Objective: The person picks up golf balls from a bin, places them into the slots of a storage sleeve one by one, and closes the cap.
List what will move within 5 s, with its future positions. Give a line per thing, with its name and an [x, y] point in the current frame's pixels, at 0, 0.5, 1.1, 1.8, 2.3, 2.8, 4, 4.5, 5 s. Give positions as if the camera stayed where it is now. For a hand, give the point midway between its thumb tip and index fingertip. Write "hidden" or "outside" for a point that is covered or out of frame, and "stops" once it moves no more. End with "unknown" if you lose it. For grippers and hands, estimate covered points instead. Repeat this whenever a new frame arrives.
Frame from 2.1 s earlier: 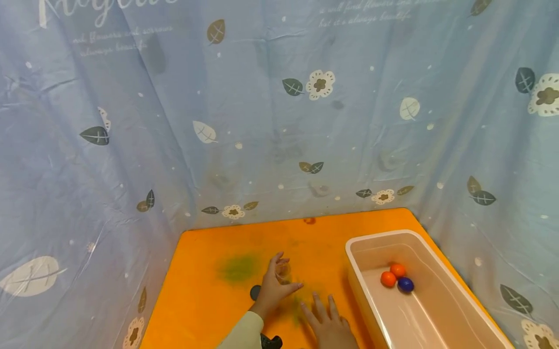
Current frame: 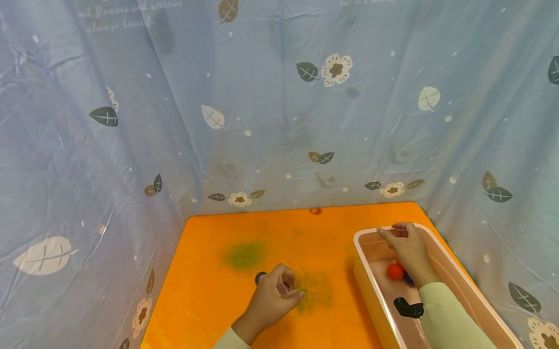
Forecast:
orange golf ball: [395, 271] [395, 271] [383, 264] [384, 261] [385, 252] [373, 231] [299, 277] [286, 292] [287, 297]
right hand: [390, 229] [388, 252] [383, 272] [384, 270] [380, 252] [368, 231] [297, 280] stops

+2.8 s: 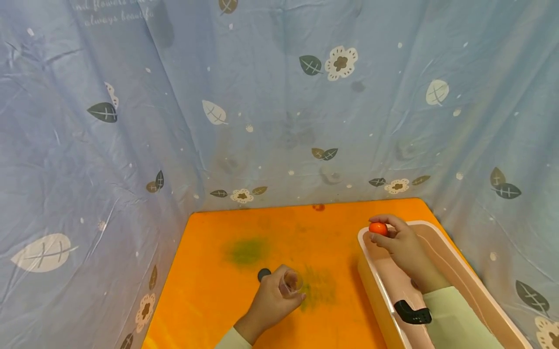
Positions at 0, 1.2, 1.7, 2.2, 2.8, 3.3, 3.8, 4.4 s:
orange golf ball: [378, 230] [301, 276] [289, 291] [289, 295] [288, 296] stops
right hand: [373, 229] [300, 279] [297, 282] [298, 280] [315, 256] [352, 226] [388, 218] [408, 227]

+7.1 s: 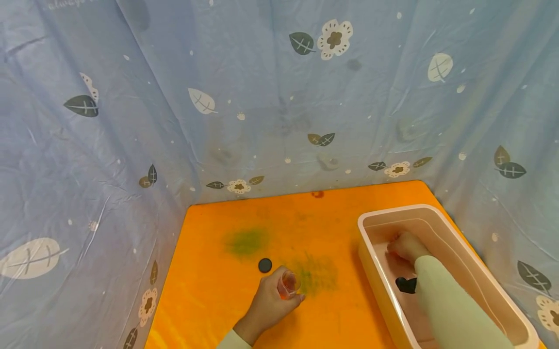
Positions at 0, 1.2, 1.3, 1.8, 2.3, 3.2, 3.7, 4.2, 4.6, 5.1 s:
orange golf ball: [390, 247] [377, 220] [372, 221] [345, 233] [309, 263] [288, 285] [284, 293] stops
right hand: [393, 251] [374, 218] [370, 220] [343, 235] [310, 266] [294, 282] [322, 254] [378, 216] [402, 218] [408, 231]

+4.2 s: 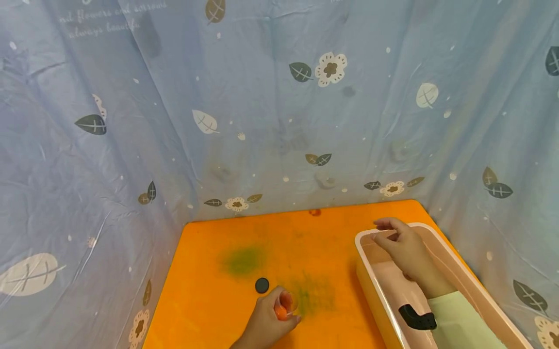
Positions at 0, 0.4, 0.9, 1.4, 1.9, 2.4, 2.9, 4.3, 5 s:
blue golf ball: [410, 269] [410, 269] [410, 269] [406, 268] [401, 267] [397, 267] [399, 259] [371, 233] [337, 248]
right hand: [375, 232] [398, 234] [404, 248] [401, 263] [400, 272] [398, 274] [397, 268] [366, 232] [332, 251]

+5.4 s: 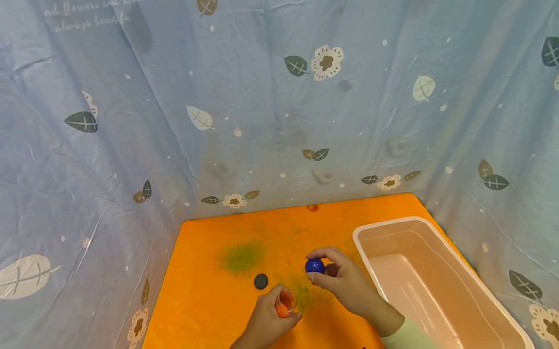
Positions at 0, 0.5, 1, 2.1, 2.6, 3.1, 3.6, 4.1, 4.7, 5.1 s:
clear plastic storage sleeve: [285, 304] [285, 304] [287, 307] [222, 309] [217, 307] [214, 309] [211, 311] [212, 313] [215, 311] [220, 310]
round black cap: [261, 281] [261, 281] [261, 281] [261, 281] [261, 281] [261, 281] [261, 281] [259, 280] [268, 275] [290, 271]
blue golf ball: [314, 267] [297, 294] [290, 301] [222, 305] [218, 303] [213, 305] [211, 307] [212, 309] [215, 307] [220, 306]
left hand: [299, 311] [301, 308] [303, 308] [238, 310] [231, 307] [228, 308] [226, 312] [227, 315] [230, 314] [234, 313]
right hand: [311, 269] [294, 296] [291, 300] [295, 299] [287, 299] [267, 284] [258, 276] [255, 283] [262, 276] [281, 270]

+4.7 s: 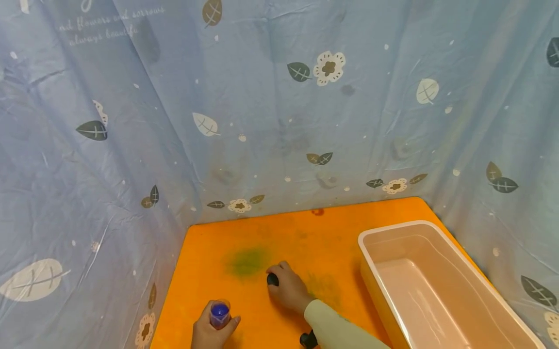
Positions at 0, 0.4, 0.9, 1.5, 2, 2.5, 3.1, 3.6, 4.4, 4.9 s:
clear plastic storage sleeve: [220, 315] [225, 314] [234, 309] [276, 309] [286, 308] [288, 310] [297, 317] [298, 301] stops
round black cap: [273, 279] [294, 276] [314, 279] [308, 289] [299, 300] [297, 306] [306, 313] [302, 296] stops
blue golf ball: [220, 311] [225, 310] [234, 305] [277, 305] [287, 304] hidden hidden hidden hidden hidden
left hand: [235, 319] [239, 317] [249, 310] [289, 314] [300, 315] [302, 315] [308, 327] [313, 306] stops
right hand: [267, 281] [285, 275] [305, 280] [300, 289] [294, 301] [291, 309] [299, 322] [312, 297] [334, 325] [324, 308]

